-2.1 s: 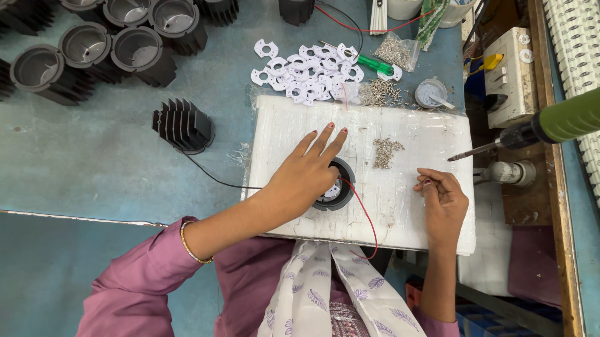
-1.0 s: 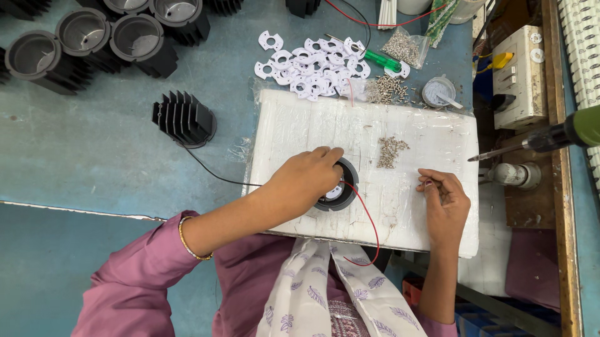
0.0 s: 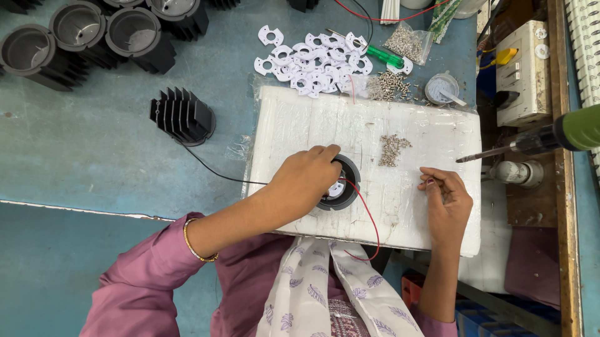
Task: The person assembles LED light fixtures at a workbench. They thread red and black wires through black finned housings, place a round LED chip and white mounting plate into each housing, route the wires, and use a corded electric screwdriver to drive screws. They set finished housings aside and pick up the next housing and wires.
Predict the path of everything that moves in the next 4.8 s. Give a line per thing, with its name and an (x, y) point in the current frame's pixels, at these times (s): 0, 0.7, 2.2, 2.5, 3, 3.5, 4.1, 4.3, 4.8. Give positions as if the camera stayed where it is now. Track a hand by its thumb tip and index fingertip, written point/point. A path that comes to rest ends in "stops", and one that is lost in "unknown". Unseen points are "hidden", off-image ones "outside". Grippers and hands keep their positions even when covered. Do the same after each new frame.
black finned housing: (337, 183) (337, 183) (343, 182) (344, 182) (344, 180) (348, 179) stops
green electric screwdriver: (572, 131) (572, 131) (572, 131) (572, 131) (572, 131) outside (441, 173) (444, 167) (451, 165)
right hand: (430, 182)/(424, 170) (383, 168)/(381, 157) (341, 190)/(336, 180) (341, 189)/(339, 187) (342, 190)/(343, 188) outside (462, 142)/(478, 125) (450, 143)/(471, 131) (455, 143)/(471, 128)

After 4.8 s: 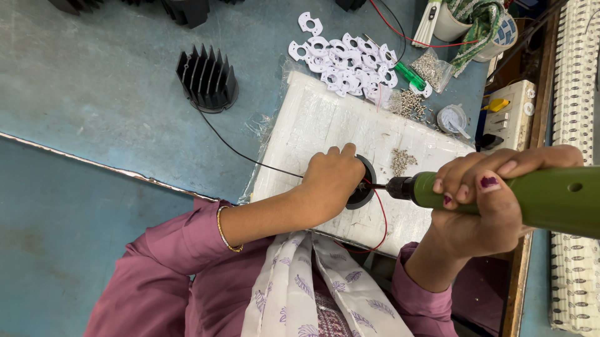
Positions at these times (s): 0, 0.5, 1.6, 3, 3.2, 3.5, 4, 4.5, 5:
black finned housing: (360, 183) (362, 183) (358, 195) (354, 195) (352, 192) stops
green electric screwdriver: (525, 197) (524, 194) (556, 206) (551, 221) (547, 206) (533, 197) (517, 197) (529, 182) (519, 176)
left hand: (339, 185)/(343, 180) (336, 188)/(342, 180) (346, 186)/(354, 180) (370, 193)/(382, 185) (360, 200)/(368, 195) (359, 211)/(359, 198) (353, 207)/(351, 195) (324, 185)/(332, 187) (328, 205)/(323, 204)
right hand: (499, 177)/(515, 167) (501, 174)/(510, 165) outside outside outside outside (597, 193)/(599, 184) (488, 168)/(515, 163) (458, 166)/(475, 164)

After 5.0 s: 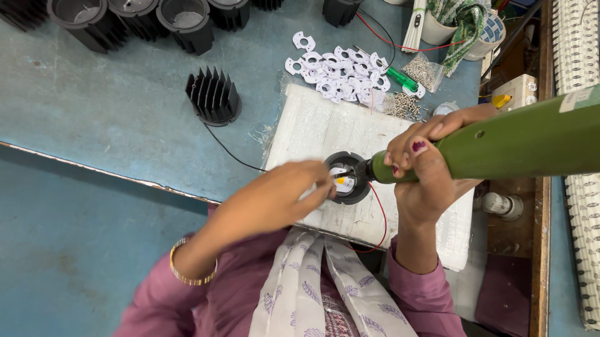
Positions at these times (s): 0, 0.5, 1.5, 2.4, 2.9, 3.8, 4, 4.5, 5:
black finned housing: (346, 178) (344, 178) (343, 179) (345, 176) (346, 177) (339, 182) (344, 179) (339, 181) (335, 170)
green electric screwdriver: (492, 146) (479, 157) (495, 153) (469, 133) (465, 163) outside stops
white LED mounting plate: (342, 181) (340, 181) (338, 180) (339, 176) (340, 177) (336, 177) (340, 174) (337, 177) (331, 168)
red wire: (384, 217) (384, 217) (384, 217) (384, 217) (384, 217) (344, 235) (344, 231) (396, 179) (371, 213)
black wire: (237, 160) (237, 160) (237, 160) (237, 160) (237, 160) (249, 191) (268, 227) (266, 223) (258, 213)
left hand: (321, 194)/(319, 195) (344, 214)/(336, 151) (340, 207)/(332, 155) (340, 203)/(334, 150) (340, 202)/(336, 150) (337, 208)/(325, 157) (324, 185)/(325, 152) (325, 172)/(326, 149) (313, 151)/(318, 149)
right hand: (425, 137)/(442, 134) (400, 144)/(422, 143) (442, 142)/(467, 122) (454, 150)/(470, 128) (436, 172)/(448, 158) (360, 193)/(367, 176) (361, 186)/(364, 173) (419, 194)/(425, 180) (387, 231)/(391, 224)

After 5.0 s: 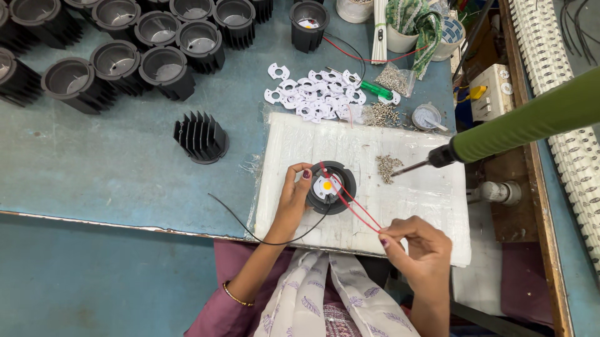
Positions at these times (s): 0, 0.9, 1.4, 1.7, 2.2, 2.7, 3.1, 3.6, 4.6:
black finned housing: (330, 188) (332, 189) (340, 197) (345, 200) (340, 195) (334, 207) (339, 228) (335, 234) (318, 201)
white LED mounting plate: (326, 186) (328, 186) (330, 188) (332, 189) (335, 191) (331, 206) (338, 228) (334, 234) (313, 198)
red wire: (370, 223) (367, 221) (343, 169) (343, 166) (378, 191) (373, 205) (270, 139) (268, 151) (290, 122)
black wire: (262, 242) (266, 242) (268, 252) (274, 248) (272, 264) (270, 274) (283, 305) (287, 308) (317, 292)
left hand: (306, 174)/(312, 170) (313, 178)/(313, 167) (346, 216)/(341, 178) (343, 218)/(344, 181) (315, 195)/(323, 168) (305, 177)/(303, 171) (249, 114)/(235, 109) (231, 97)/(222, 88) (304, 199)/(299, 179)
right hand: (386, 239)/(389, 232) (376, 225)/(377, 225) (352, 210)/(354, 208) (359, 205)/(361, 202) (375, 205)/(381, 181) (356, 218)/(351, 198) (365, 235)/(356, 212) (364, 240)/(352, 216) (356, 232)/(348, 223)

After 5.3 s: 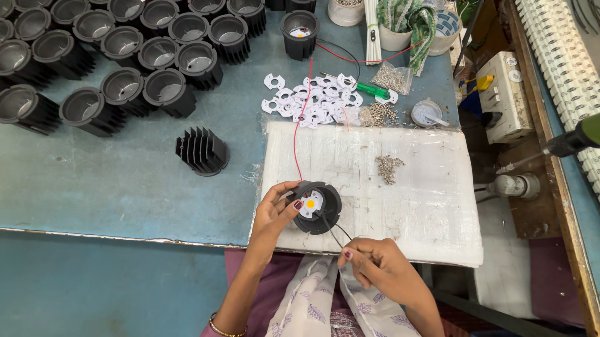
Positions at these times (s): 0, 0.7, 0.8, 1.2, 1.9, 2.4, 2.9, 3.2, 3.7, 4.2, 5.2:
black finned housing: (315, 207) (314, 208) (314, 209) (316, 214) (321, 225) (313, 224) (306, 221) (311, 227) (319, 228) (322, 228) (315, 230)
white LED mounting plate: (310, 204) (310, 205) (311, 206) (314, 212) hidden hidden (307, 215) (313, 220) (321, 226) (324, 227) (318, 227)
red wire: (299, 122) (299, 121) (298, 121) (295, 127) (292, 140) (295, 135) (297, 138) (299, 138) (300, 139) (304, 145) (305, 143)
black wire: (343, 235) (325, 234) (326, 229) (330, 225) (325, 286) (335, 169) (360, 174) (363, 183) (398, 207) (406, 218) (419, 203)
left hand: (300, 205)/(298, 184) (299, 208)/(297, 186) (301, 210)/(297, 187) (307, 222)/(298, 192) (323, 247)/(317, 203) (307, 232)/(308, 195) (289, 208)/(304, 189) (293, 210)/(310, 191) (323, 249)/(314, 192) (322, 243)/(318, 197) (306, 236)/(319, 198)
right hand: (349, 253)/(343, 268) (336, 238)/(333, 259) (338, 233)/(335, 256) (342, 230)/(338, 251) (348, 244)/(336, 241) (346, 170)/(340, 171) (348, 165)/(326, 174) (344, 180)/(320, 183) (348, 183)/(325, 192) (360, 186)/(335, 193) (363, 180)/(343, 191)

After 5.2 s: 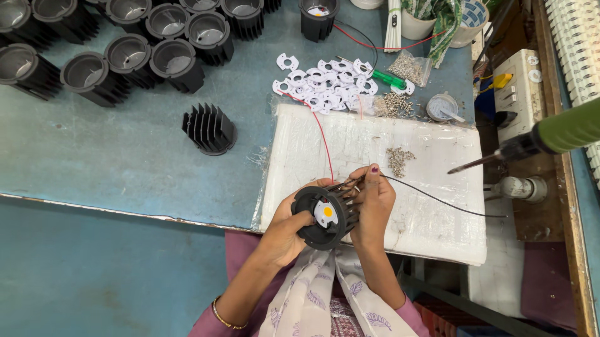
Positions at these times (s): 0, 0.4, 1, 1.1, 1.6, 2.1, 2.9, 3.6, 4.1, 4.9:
black finned housing: (322, 216) (323, 216) (324, 214) (324, 213) (322, 213) (300, 172) (299, 30) (313, 13) (307, 9) (307, 9)
white LED mounting plate: (326, 213) (322, 213) (320, 213) (319, 213) (317, 211) (299, 175) (304, 31) (315, 15) (308, 9) (308, 9)
red wire: (320, 126) (322, 128) (333, 129) (335, 131) (345, 128) (336, 112) outside (356, 2) stops
black wire: (431, 196) (436, 198) (437, 204) (435, 203) (416, 171) (425, 99) (343, 38) (348, 39) (348, 36) (347, 32)
left hand: (314, 221)/(329, 184) (312, 219)/(330, 179) (312, 201)/(322, 181) (313, 200)/(324, 184) (318, 198)/(326, 186) (282, 171)/(304, 145) (301, 12)/outside outside (358, 25)/(363, 16) (325, 76)/(329, 73)
right hand: (376, 169)/(354, 179) (377, 168)/(354, 179) (381, 171)/(358, 180) (381, 170)/(358, 180) (372, 159)/(354, 173) (391, 96)/(369, 107) (415, 8)/(397, 31) (296, 159)/(292, 158) (300, 146)/(297, 148) (296, 146)/(290, 153)

